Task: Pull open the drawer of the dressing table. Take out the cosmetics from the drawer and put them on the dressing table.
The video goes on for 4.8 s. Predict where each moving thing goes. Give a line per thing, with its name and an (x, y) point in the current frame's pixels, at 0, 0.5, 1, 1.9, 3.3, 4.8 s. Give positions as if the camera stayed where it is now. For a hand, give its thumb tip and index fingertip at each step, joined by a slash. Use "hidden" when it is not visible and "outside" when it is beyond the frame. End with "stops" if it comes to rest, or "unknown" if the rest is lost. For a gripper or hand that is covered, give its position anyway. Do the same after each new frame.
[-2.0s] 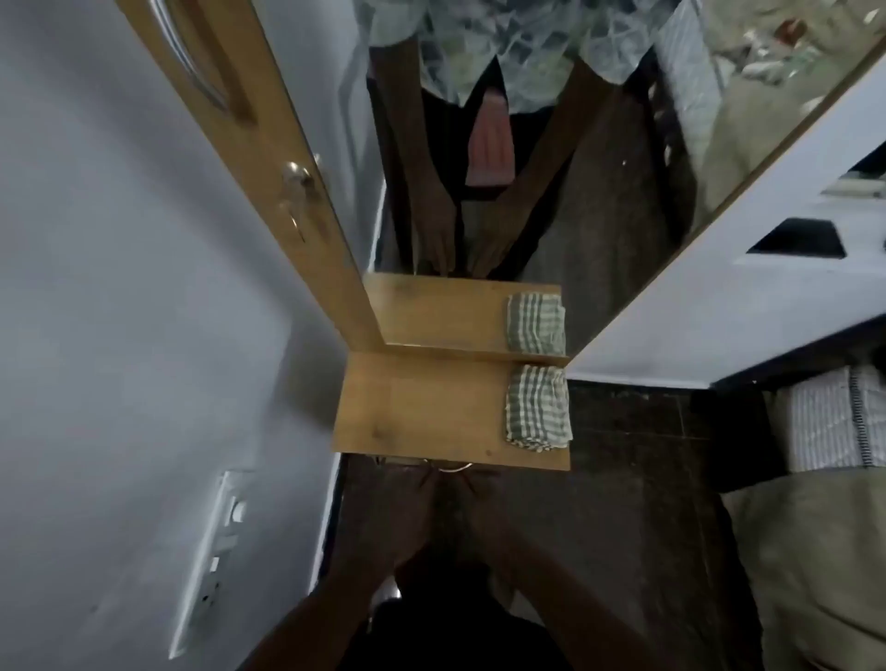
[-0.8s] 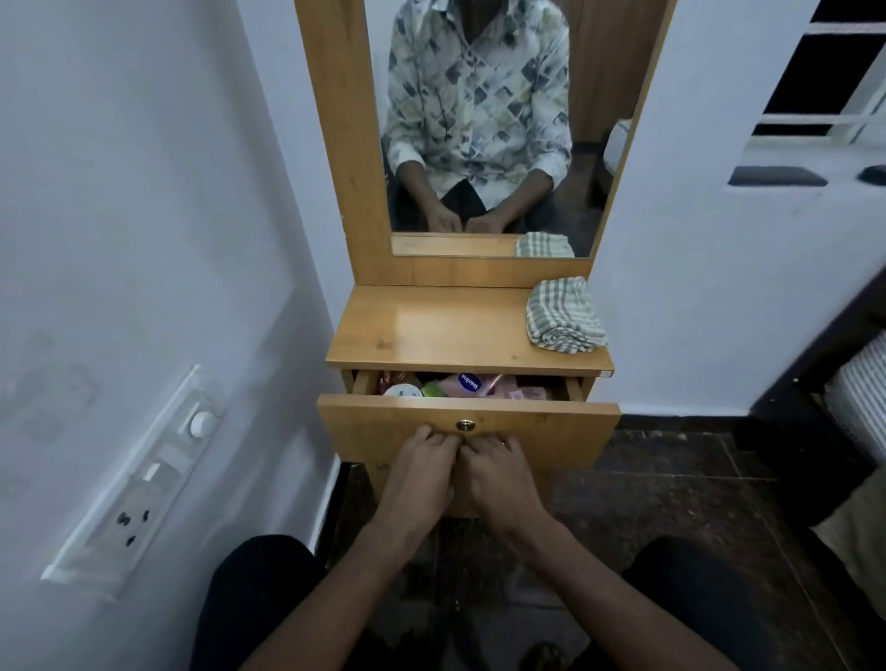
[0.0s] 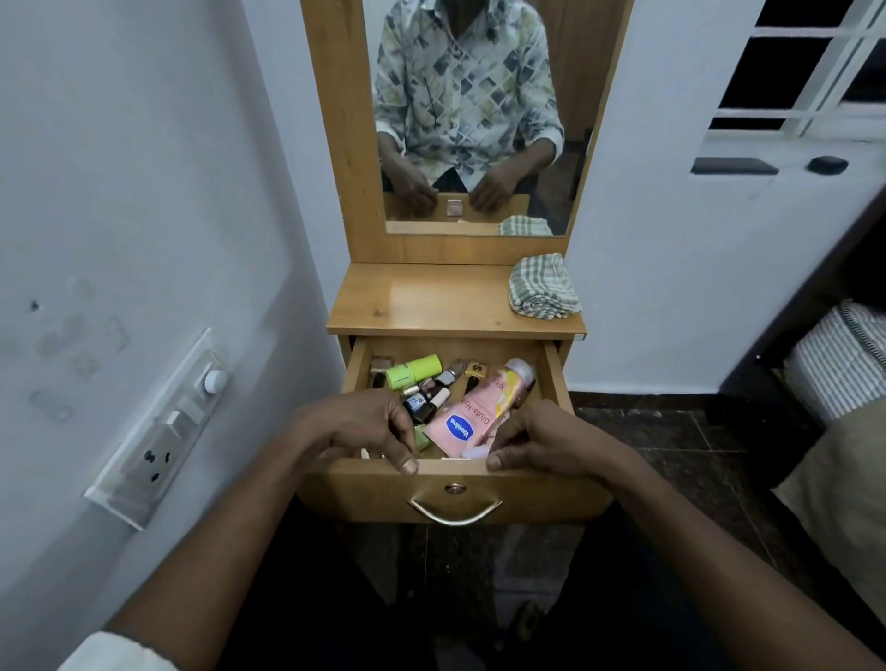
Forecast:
pink Vaseline lotion tube: (480, 410) (480, 410) (471, 430) (505, 225) stops
clear plastic case of press-on nails: hidden hidden (480, 421) (480, 421) (465, 425) (409, 302)
left hand: (417, 471)/(419, 463) (412, 496)/(415, 486) (443, 424)/(424, 450) (412, 403)/(411, 416) (451, 417)/(447, 401) (375, 322)/(375, 325)
right hand: (488, 459)/(487, 459) (492, 486)/(488, 488) (508, 419)/(479, 391) (500, 251)/(514, 225) (467, 410)/(458, 401) (447, 340)/(449, 308)

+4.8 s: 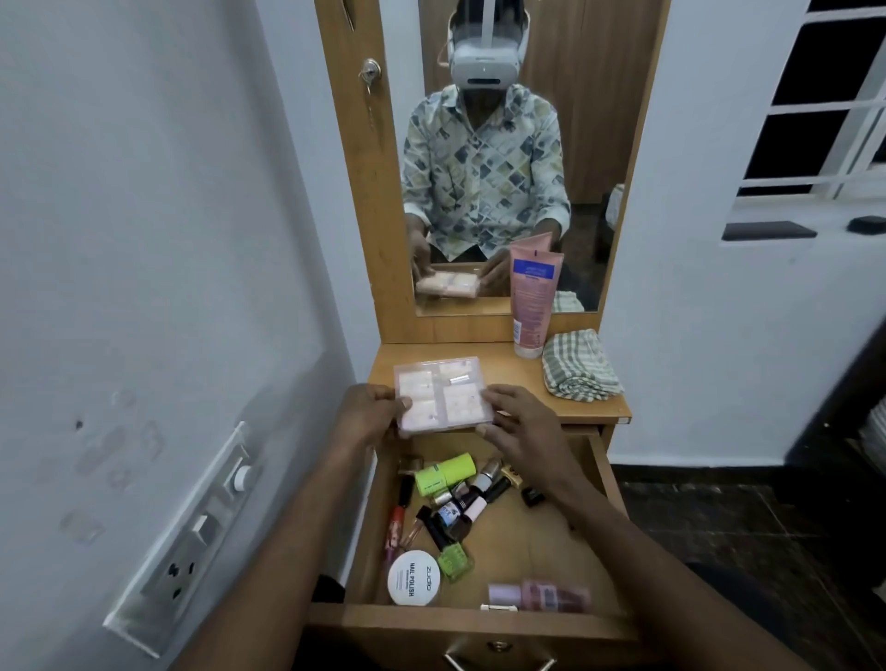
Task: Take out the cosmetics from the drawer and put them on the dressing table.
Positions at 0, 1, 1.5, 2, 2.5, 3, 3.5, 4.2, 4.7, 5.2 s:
clear plastic case of press-on nails: (442, 396) (414, 388) stops
neon green cylindrical bottle: (444, 475) (444, 475) (458, 473) (458, 471) (417, 334) (394, 328) stops
small grey bottle with silver cap: (486, 476) (486, 476) (486, 476) (486, 476) (486, 476) (486, 476) (487, 483) (491, 452) (472, 428) (455, 391)
left hand: (406, 409)/(406, 410) (372, 386)/(366, 379) (445, 478)/(455, 451) (442, 489)/(448, 464) (428, 354)/(402, 330) (410, 341)/(379, 323) (465, 398)/(469, 393) (490, 468)/(482, 455) (483, 424)/(475, 420) (430, 318)/(439, 314)
right hand: (481, 429)/(482, 394) (456, 414)/(449, 380) (504, 477)/(508, 484) (516, 481)/(520, 490) (508, 478)/(509, 487) (508, 477)/(505, 483) (500, 479)/(478, 463) (503, 467)/(494, 448) (503, 469)/(488, 434) (510, 463)/(493, 444)

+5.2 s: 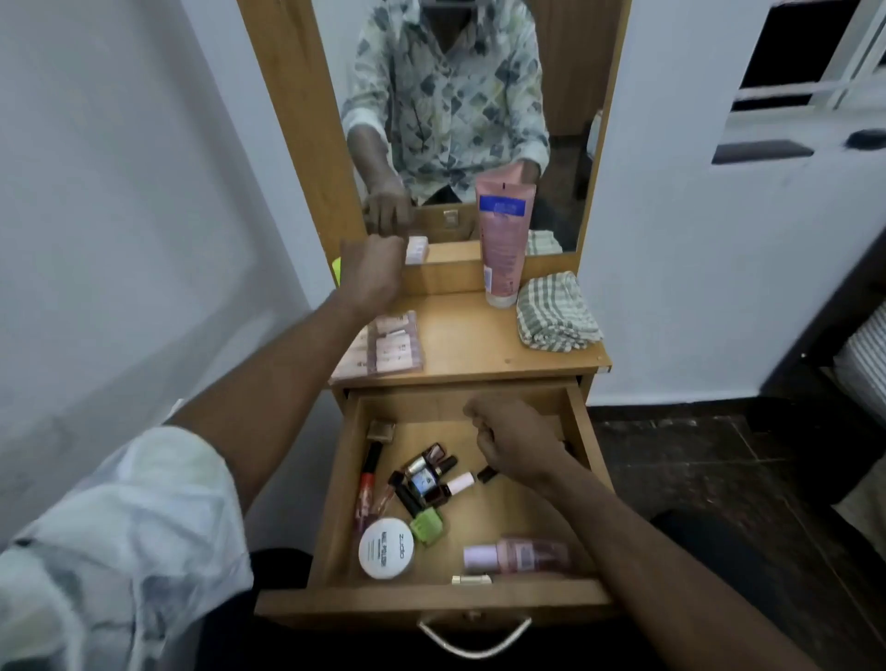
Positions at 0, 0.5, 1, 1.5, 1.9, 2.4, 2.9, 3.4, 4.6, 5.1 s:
small grey bottle with silver cap: (418, 356) (403, 325) (390, 297) stops
dark nail polish with pale pink cap: (450, 488) (449, 497) (446, 369) (409, 284) (410, 276) (409, 298) stops
black nail polish with blue-white label: (426, 479) (426, 479) (426, 479) (429, 494) (469, 413) (479, 422) (479, 413) (439, 312) (430, 294) (430, 294)
left hand: (388, 276)/(399, 271) (409, 287)/(417, 277) (447, 389)/(448, 372) (424, 292)/(412, 282) (418, 285)/(411, 271) (407, 281)/(405, 278) (483, 411)/(492, 371) (426, 488)/(429, 470) (440, 440)/(443, 414) (432, 422)/(440, 419)
right hand: (483, 429)/(465, 410) (459, 490)/(455, 474) (451, 391)/(454, 385) (452, 480)/(444, 465) (473, 405)/(473, 403) (481, 415)/(482, 412) (493, 395)/(491, 397) (439, 296)/(443, 303) (451, 428)/(447, 412) (454, 434)/(438, 417)

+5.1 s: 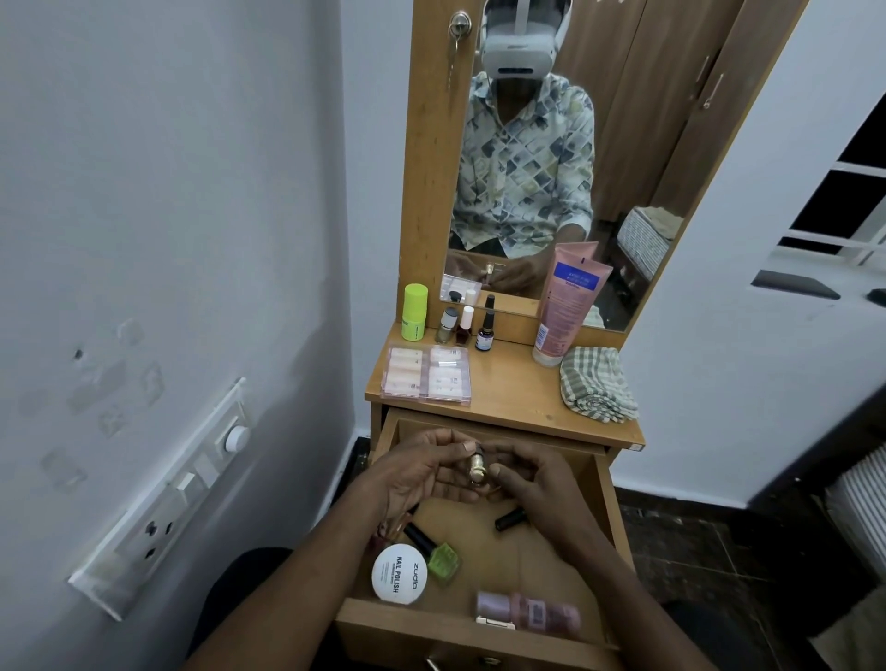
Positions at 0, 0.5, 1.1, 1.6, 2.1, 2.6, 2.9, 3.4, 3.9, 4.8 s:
small dark bottle with shiny metal cap: (478, 469) (512, 434) (507, 316) (504, 331) stops
beige nail polish with black cap: hidden hidden hidden hidden (409, 479) (432, 510) (479, 443) (475, 343) stops
left hand: (478, 451)/(481, 450) (459, 450)/(466, 455) (448, 463)/(449, 463) (407, 434)/(414, 444) (384, 415)/(391, 423) (422, 445)/(436, 450) (420, 434)/(430, 440) (442, 445)/(441, 449) (421, 413)/(418, 378) (426, 413)/(410, 368)
right hand: (495, 467)/(483, 448) (496, 455)/(496, 424) (517, 320)/(513, 308) (468, 423)/(464, 423) (423, 467)/(415, 456) (455, 508)/(432, 487) (477, 462)/(473, 439) (486, 352)/(482, 342) (472, 339)/(479, 337) (471, 348)/(476, 354)

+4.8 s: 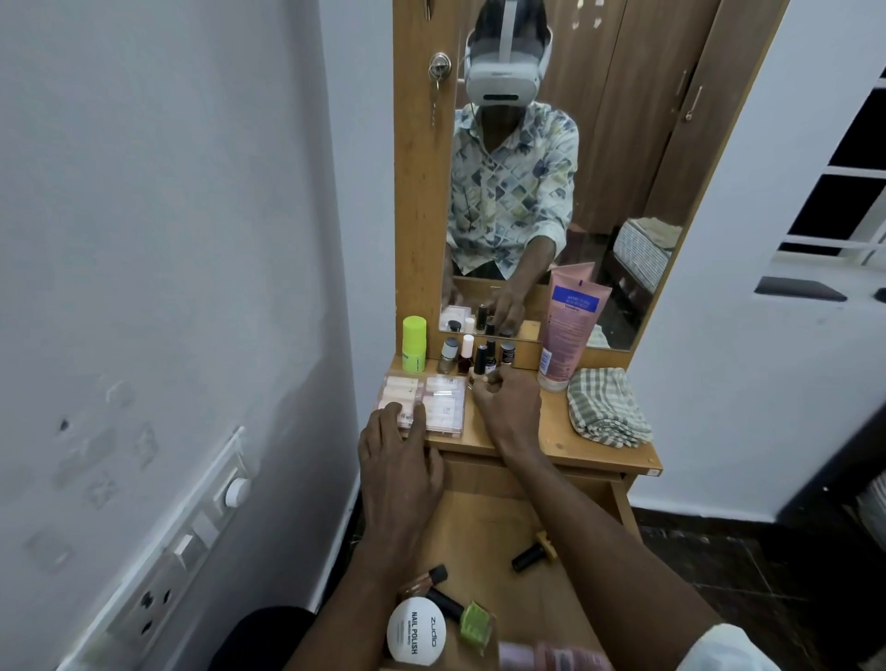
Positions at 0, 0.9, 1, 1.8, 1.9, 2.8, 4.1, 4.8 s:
mustard yellow nail polish with black cap: (536, 552) (532, 552) (530, 551) (503, 373) (497, 371) stops
green nail polish with black cap: (473, 623) (473, 623) (473, 623) (473, 623) (473, 623) (449, 620) (507, 370) (506, 383)
slim rose lip gloss with black cap: (425, 581) (425, 581) (425, 581) (448, 540) (454, 526) (441, 504) (452, 482) (471, 487)
left hand: (433, 450)/(414, 403) (447, 518)/(454, 511) (445, 539)/(447, 527) (454, 533)/(445, 527) (459, 520)/(452, 514) (442, 501)/(453, 496) (454, 485)/(456, 472) (467, 488)/(468, 470)
right hand: (475, 378)/(481, 383) (544, 543)/(524, 524) (544, 540)/(525, 519) (495, 386)/(503, 361) (492, 389)/(502, 361) (443, 643)/(463, 607) (504, 382)/(513, 364) (481, 498)/(482, 493)

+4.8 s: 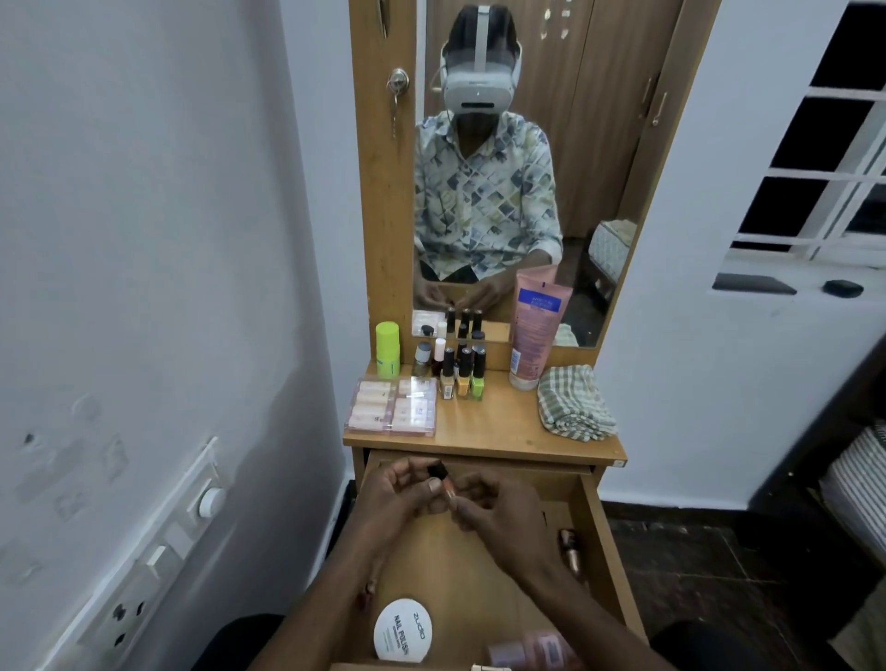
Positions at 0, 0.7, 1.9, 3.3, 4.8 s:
slim rose lip gloss with black cap: (443, 480) (490, 382) (491, 381) hidden hidden
black cosmetic stick tube: (535, 536) (535, 536) (521, 521) (495, 370) (493, 382)
small brown bottle with rose-gold cap: (571, 551) (571, 551) (571, 551) (571, 551) (481, 509)
left hand: (440, 482)/(441, 465) (440, 499)/(450, 469) (439, 511)/(445, 495) (450, 523)/(456, 489) (475, 517)/(492, 483)
right hand: (453, 491)/(453, 486) (491, 374)/(489, 385) (520, 523)/(522, 520) (494, 378)/(507, 360) (488, 509)/(482, 482)

